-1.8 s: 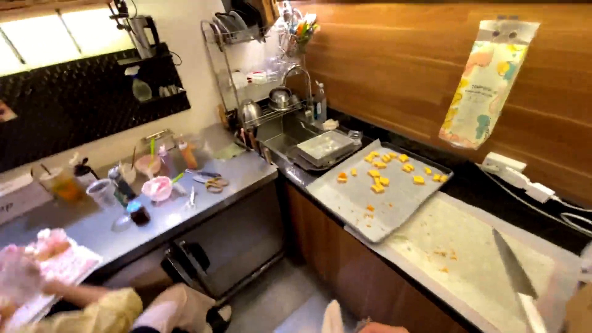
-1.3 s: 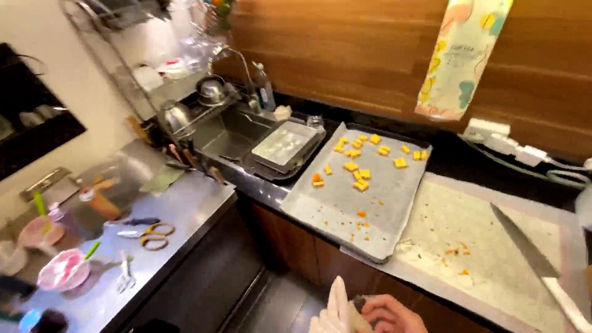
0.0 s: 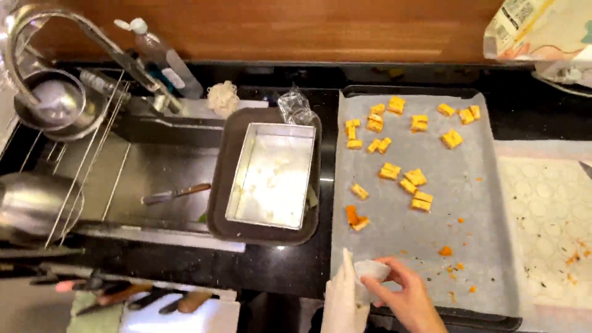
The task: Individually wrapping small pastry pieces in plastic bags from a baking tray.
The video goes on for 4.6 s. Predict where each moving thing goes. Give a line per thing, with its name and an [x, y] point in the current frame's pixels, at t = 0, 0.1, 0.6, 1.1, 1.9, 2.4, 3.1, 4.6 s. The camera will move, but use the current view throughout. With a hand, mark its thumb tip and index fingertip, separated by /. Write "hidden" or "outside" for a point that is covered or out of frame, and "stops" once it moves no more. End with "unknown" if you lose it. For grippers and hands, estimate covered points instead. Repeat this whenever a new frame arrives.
thick stack of clear plastic bags: [364, 285] [360, 283] [352, 282] [348, 276] [322, 254] [315, 252] [320, 259] [320, 259]
small bunch of clear plastic bags: [373, 271] [368, 273] [366, 273] [364, 274] [416, 264] [439, 252] [365, 269] [366, 263]
left hand: [365, 294]/[343, 250] [356, 295]/[339, 247] [360, 284]/[335, 246] [348, 279]/[333, 241] [335, 262]/[300, 227] [328, 261]/[292, 231] [361, 290]/[353, 278] [464, 273]/[467, 270]
right hand: [366, 279]/[367, 270] [361, 279]/[362, 271] [356, 280]/[367, 272] [350, 272]/[355, 273] [433, 264]/[429, 254] [456, 250]/[454, 246] [375, 270]/[381, 257] [484, 275]/[470, 255]

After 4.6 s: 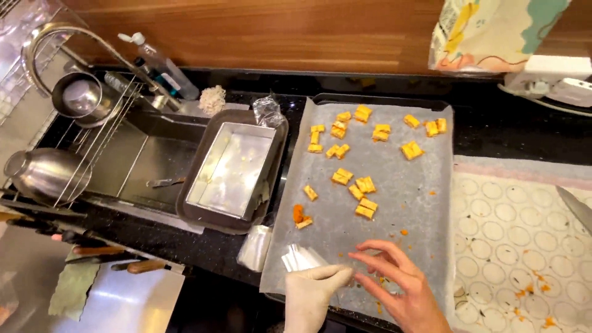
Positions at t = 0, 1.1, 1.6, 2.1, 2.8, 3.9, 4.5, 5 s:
small clear plastic bag: [348, 273] [328, 276] [316, 271] [302, 278] [290, 290] [313, 285] [302, 278] [271, 274]
left hand: [350, 274]/[355, 272] [350, 284]/[343, 263] [312, 275]/[316, 280] [304, 279]/[298, 287] [304, 293]/[307, 288] [316, 288]/[319, 278] [297, 285]/[293, 296] [271, 277]/[274, 272]
right hand: [358, 276]/[348, 254] [336, 276]/[334, 285] [306, 278]/[298, 294] [305, 247]/[277, 275] [301, 274]/[291, 300] [309, 285]/[294, 299] [299, 291]/[293, 301] [305, 231]/[306, 215]

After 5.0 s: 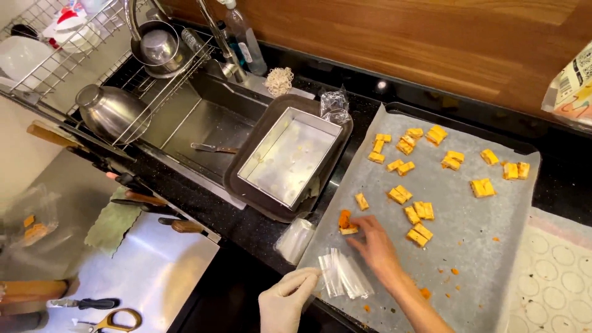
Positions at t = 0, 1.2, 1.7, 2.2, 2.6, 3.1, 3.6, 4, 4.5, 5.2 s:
yellow pastry piece: [349, 229] [427, 304] [439, 317] [444, 313] [435, 302] [432, 296] [450, 297] [440, 303] [451, 306] [436, 303]
small clear plastic bag: [317, 275] [407, 295] [427, 315] [429, 311] [429, 301] [433, 297] [435, 296] [434, 301] [449, 305] [438, 302]
left hand: [317, 278]/[321, 273] [396, 298]/[402, 297] [420, 311]/[423, 315] [419, 314]/[427, 323] [425, 302]/[428, 296] [437, 295]/[436, 289] [431, 307]/[435, 286] [432, 306]/[434, 288] [439, 312]/[431, 284] [445, 314]/[435, 287]
right hand: [348, 238]/[351, 222] [442, 294]/[417, 292] [451, 306]/[426, 304] [445, 316]/[428, 290] [437, 302]/[432, 286] [435, 299]/[436, 284] [460, 296]/[451, 289] [468, 301]/[443, 293] [498, 315]/[468, 305] [471, 297]/[441, 310]

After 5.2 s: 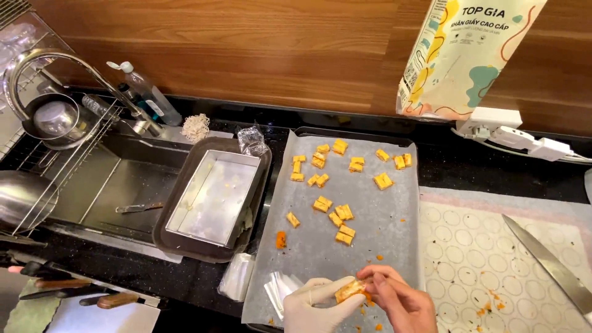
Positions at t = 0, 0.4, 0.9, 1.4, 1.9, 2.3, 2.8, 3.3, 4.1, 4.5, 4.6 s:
yellow pastry piece: [351, 291] [340, 289] [352, 277] [347, 281] [357, 281] [339, 268] [326, 289] [310, 312] outside outside outside
small clear plastic bag: [356, 290] [346, 286] [359, 276] [359, 278] [366, 280] [352, 266] [328, 284] [313, 307] outside outside outside
left hand: [363, 298]/[353, 277] [360, 292]/[350, 269] [351, 285]/[344, 269] [352, 287]/[344, 273] [361, 287]/[355, 272] [349, 271]/[342, 257] [332, 294]/[329, 264] [319, 301]/[317, 300] [451, 325]/outside unknown
right hand: [377, 276]/[360, 296] [363, 273]/[344, 285] [376, 264]/[360, 277] [384, 264]/[358, 280] [392, 276]/[369, 288] [409, 275]/[394, 272] [340, 286]/[336, 286] [350, 289]/[343, 298] outside outside outside

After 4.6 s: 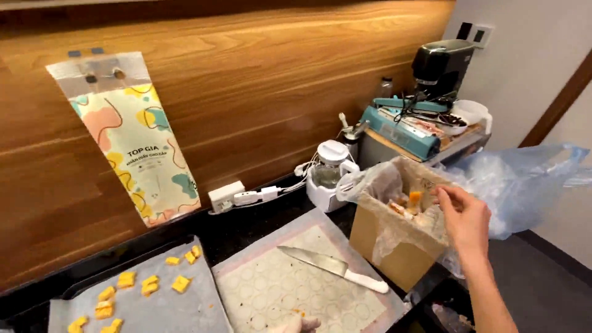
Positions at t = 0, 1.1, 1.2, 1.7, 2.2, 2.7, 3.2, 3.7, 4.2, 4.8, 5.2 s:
right hand: [438, 193]/[431, 192] outside outside outside outside outside outside outside outside outside outside

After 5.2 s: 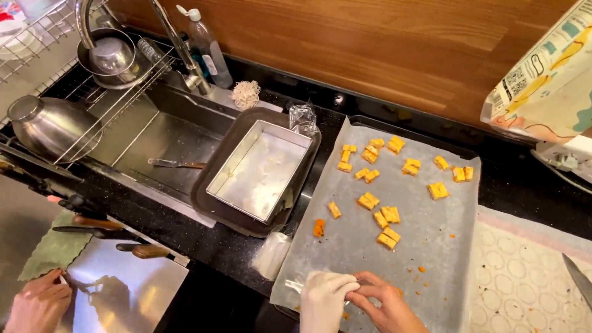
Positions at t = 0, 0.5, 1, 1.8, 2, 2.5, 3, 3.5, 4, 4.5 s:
orange-topped pastry piece: [319, 228] hidden hidden [407, 254] [429, 260] [450, 279] [425, 272] [424, 266] [418, 269] [395, 278]
small clear plastic bag: [352, 290] [300, 282] [323, 268] [388, 269] [407, 266] [432, 273] [422, 272] [417, 264] [416, 271] [402, 278]
left hand: [351, 286]/[355, 283] [302, 281]/[302, 277] [324, 269]/[323, 263] [384, 272]/[387, 268] [401, 270]/[406, 262] [424, 267]/[434, 271] [415, 272]/[424, 277] [416, 265]/[412, 265] [421, 280]/[422, 260] [424, 285]/[424, 260]
right hand: [347, 295]/[340, 302] [334, 236]/[316, 231] [334, 237]/[319, 229] [420, 251]/[414, 240] [436, 269]/[443, 255] [458, 292]/[464, 277] [436, 281]/[438, 261] [430, 266]/[436, 259] [447, 264]/[426, 269] [426, 266]/[412, 285]

